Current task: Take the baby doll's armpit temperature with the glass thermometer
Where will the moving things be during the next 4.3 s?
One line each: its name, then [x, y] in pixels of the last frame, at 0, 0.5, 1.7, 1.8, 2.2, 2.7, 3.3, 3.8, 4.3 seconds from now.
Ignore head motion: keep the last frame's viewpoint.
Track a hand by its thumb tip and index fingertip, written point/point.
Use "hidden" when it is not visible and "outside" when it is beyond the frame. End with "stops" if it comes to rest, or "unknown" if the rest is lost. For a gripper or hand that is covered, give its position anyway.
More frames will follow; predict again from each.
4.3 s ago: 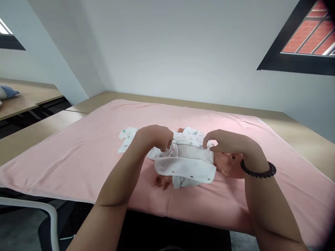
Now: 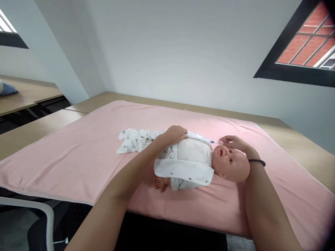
left hand: [188, 136]/[185, 138] [186, 131]/[185, 133] [183, 130]/[186, 127] [183, 134]/[185, 128] [183, 136]/[185, 133] [184, 131]/[179, 138] [171, 132]/[171, 132] [161, 162]/[162, 153] [181, 175]/[183, 175]

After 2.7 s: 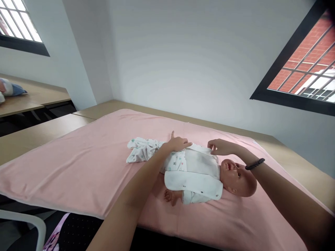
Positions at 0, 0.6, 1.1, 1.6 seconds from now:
left hand: [193, 143]/[186, 149] [180, 143]/[180, 143] [174, 172]/[176, 164] [193, 186]/[196, 186]
right hand: [213, 153]/[210, 151] [206, 150]/[207, 151] [210, 172]/[207, 167] [217, 183]/[219, 189]

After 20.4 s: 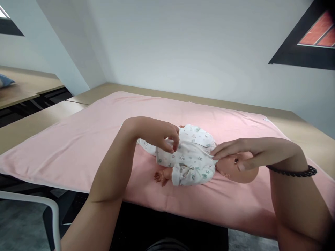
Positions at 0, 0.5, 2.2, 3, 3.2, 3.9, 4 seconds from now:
left hand: [173, 153]/[174, 154] [172, 167]/[169, 167] [178, 133]/[175, 124] [179, 136]/[173, 133] [176, 132]/[173, 132] [181, 134]/[173, 133] [183, 137]/[173, 134]
right hand: [239, 168]/[215, 160] [238, 170]/[219, 166] [214, 136]/[209, 126] [220, 139]/[209, 138] [219, 137]/[210, 136] [217, 133]/[211, 131] [216, 138]/[208, 137]

